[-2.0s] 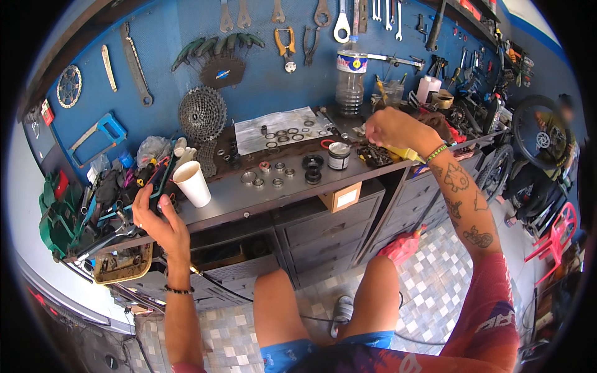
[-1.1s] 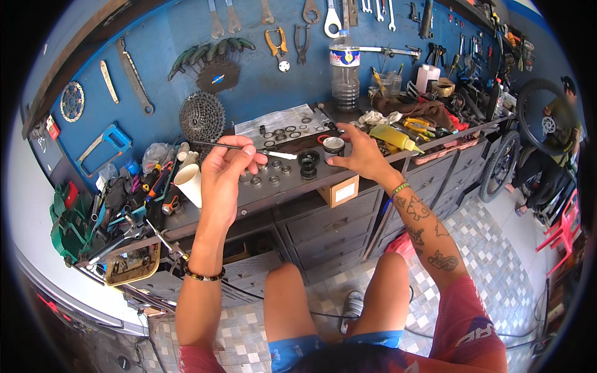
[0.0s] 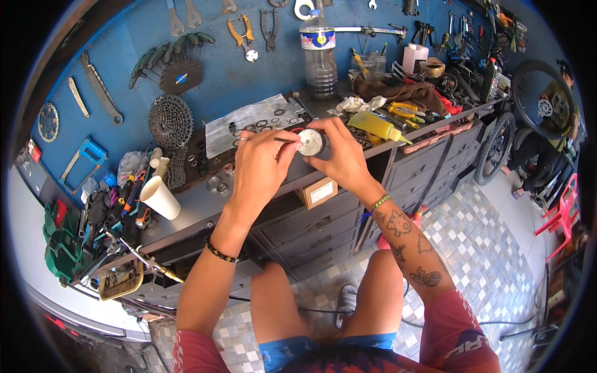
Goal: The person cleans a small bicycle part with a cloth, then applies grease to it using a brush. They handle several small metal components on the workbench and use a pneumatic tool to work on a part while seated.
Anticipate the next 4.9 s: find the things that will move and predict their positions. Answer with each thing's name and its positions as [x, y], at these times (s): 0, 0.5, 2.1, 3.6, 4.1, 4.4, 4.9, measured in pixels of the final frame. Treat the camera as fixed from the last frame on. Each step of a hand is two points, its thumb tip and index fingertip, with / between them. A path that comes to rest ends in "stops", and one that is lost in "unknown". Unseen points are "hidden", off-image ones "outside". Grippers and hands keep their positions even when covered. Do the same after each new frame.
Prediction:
thin black-handled brush: [287, 141] [206, 202] [212, 315] [217, 271] [231, 296] [236, 298] [239, 301]
black cylindrical freehub body: [279, 173] [279, 173] [262, 229] [253, 230] [246, 230] [241, 233] [237, 237]
left hand: [295, 143]/[295, 135] [184, 213]/[196, 210] [228, 303]/[208, 294] [230, 262]/[209, 257] [231, 291]/[220, 273] [235, 305]/[225, 285] [232, 304]/[219, 282]
right hand: [309, 159]/[311, 127] [302, 164]/[307, 123] [270, 237]/[254, 216] [264, 235]/[245, 221] [259, 237]/[236, 219] [255, 240]/[231, 221] [252, 242]/[226, 225]

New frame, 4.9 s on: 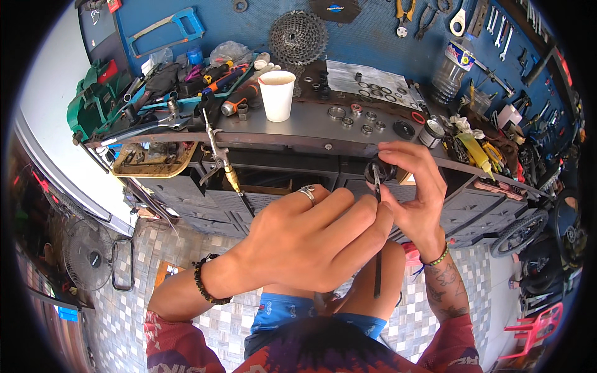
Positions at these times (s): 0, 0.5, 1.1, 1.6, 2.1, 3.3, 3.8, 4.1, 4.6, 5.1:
thin black-handled brush: [379, 233] [368, 140] [357, 154] [392, 174] [389, 220] [371, 235] [378, 241] [383, 243] [398, 202] [366, 157]
black cylindrical freehub body: [380, 172] [382, 175] [385, 175] [386, 175] [388, 176] [397, 184] [392, 188] [389, 188] stops
left hand: [355, 236]/[375, 205] [372, 158]/[366, 150] [366, 170]/[359, 157] [383, 191]/[364, 179] [372, 214]/[367, 203] [351, 250]/[375, 228] [356, 249]/[376, 224] [363, 246]/[375, 225] [376, 207]/[374, 195] [368, 174]/[365, 167]
right hand: [380, 184]/[384, 155] [379, 186]/[386, 159] [379, 187]/[381, 157] [380, 194]/[386, 163] [384, 195]/[387, 162] [414, 167]/[384, 169] [410, 170]/[383, 170] [405, 182]/[384, 168] [396, 192]/[382, 165] [394, 198]/[391, 161]

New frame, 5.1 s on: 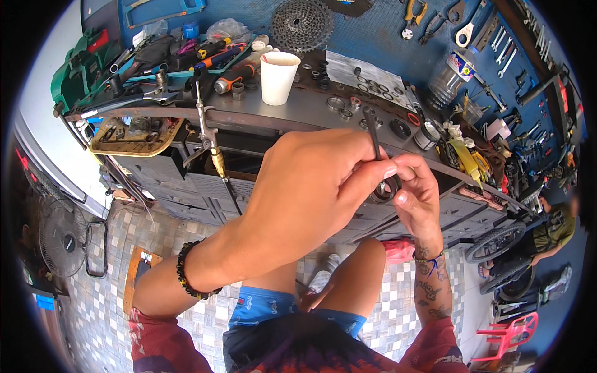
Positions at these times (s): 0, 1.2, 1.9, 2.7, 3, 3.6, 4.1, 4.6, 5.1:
thin black-handled brush: [377, 151] [368, 248] [383, 248] [353, 171] [391, 207] [364, 247] [348, 228] [342, 198] [379, 245]
black cylindrical freehub body: [386, 186] [382, 190] [383, 185] [379, 186] [382, 181] [383, 193] [393, 196] [394, 203] [381, 193]
left hand: [378, 168]/[373, 161] [348, 247]/[367, 235] [360, 231]/[372, 216] [367, 184]/[359, 176] [368, 208]/[370, 192] [352, 247]/[367, 232] [355, 232]/[377, 220] [354, 210]/[373, 203] [356, 223]/[376, 213]
right hand: [394, 196]/[392, 158] [407, 186]/[384, 160] [390, 200]/[388, 165] [382, 201]/[387, 169] [387, 194]/[383, 168] [403, 176]/[373, 174] [415, 181]/[381, 175] [416, 208]/[394, 182] [391, 209]/[381, 181]

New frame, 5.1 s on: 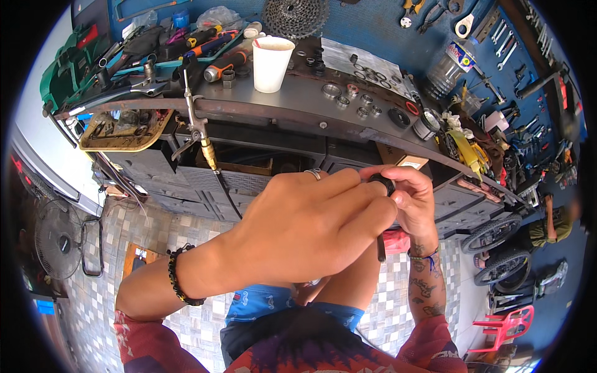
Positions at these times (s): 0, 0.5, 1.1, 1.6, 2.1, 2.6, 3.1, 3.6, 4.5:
thin black-handled brush: [381, 241] [379, 109] [425, 105] [435, 104] [435, 104] hidden hidden hidden hidden
black cylindrical freehub body: [382, 185] [392, 193] [364, 250] [367, 123] [324, 124] [331, 88] [326, 86] [279, 212] [269, 230]
left hand: [356, 217]/[378, 207] [374, 111]/[375, 100] [432, 115]/[418, 97] [228, 170]/[235, 165] [239, 226]/[241, 226] [213, 306]/[211, 306] [195, 304]/[193, 305] [256, 243]/[263, 214] [246, 256]/[261, 238]
right hand: [392, 202]/[381, 172] [391, 208]/[395, 188] [355, 264]/[363, 244] [384, 132]/[358, 113] [340, 126]/[318, 110] [317, 94]/[327, 78] [318, 82]/[326, 74] [282, 199]/[280, 193] [279, 214]/[279, 212]

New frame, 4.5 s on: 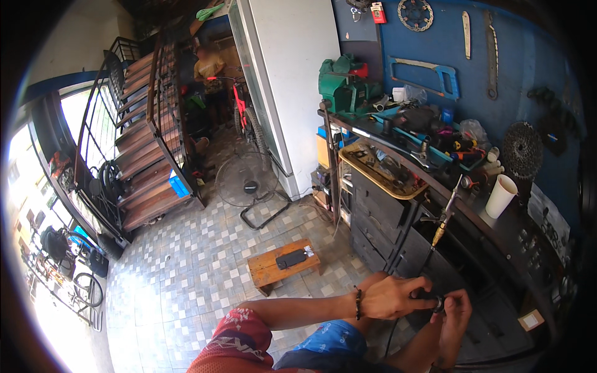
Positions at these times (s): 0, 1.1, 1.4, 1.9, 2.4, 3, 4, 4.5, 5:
black cylindrical freehub body: [437, 303] [513, 231] [509, 224] [414, 301] [407, 309] [403, 317] [417, 312] [420, 326] outside
left hand: [411, 308]/[431, 303] [352, 288]/[355, 296] [369, 314]/[370, 320] [397, 328]/[407, 312] [386, 330]/[395, 320] [388, 324]/[391, 323] [399, 306]/[406, 302] [403, 337]/[412, 329] [413, 372]/outside
right hand: [450, 297]/[447, 299] [506, 236]/[516, 220] [508, 226]/[513, 214] [424, 292]/[420, 295] [414, 301]/[411, 306] [402, 319]/[405, 313] [410, 312]/[419, 302] [426, 324]/[423, 323] outside

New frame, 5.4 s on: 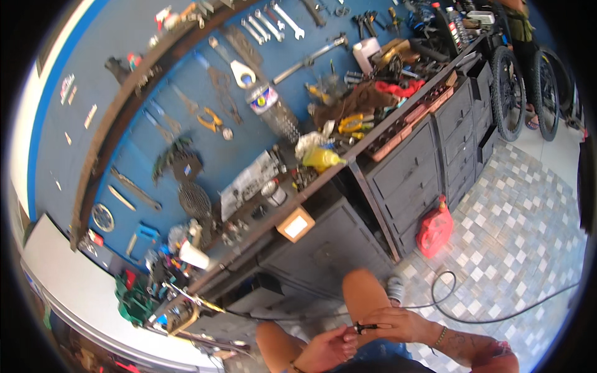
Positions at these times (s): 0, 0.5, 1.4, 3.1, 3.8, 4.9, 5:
black cylindrical freehub body: [364, 328] [314, 307] [229, 237] hidden hidden [223, 249] [223, 249]
left hand: [344, 332]/[356, 336] [292, 344]/[296, 341] [297, 372]/[302, 366] outside outside outside [217, 349]/[214, 346]
right hand: [381, 337]/[365, 334] [317, 318]/[311, 302] [235, 240]/[224, 223] [245, 180]/[245, 168] [234, 229]/[233, 210] [217, 241]/[227, 224] [216, 243]/[225, 227]

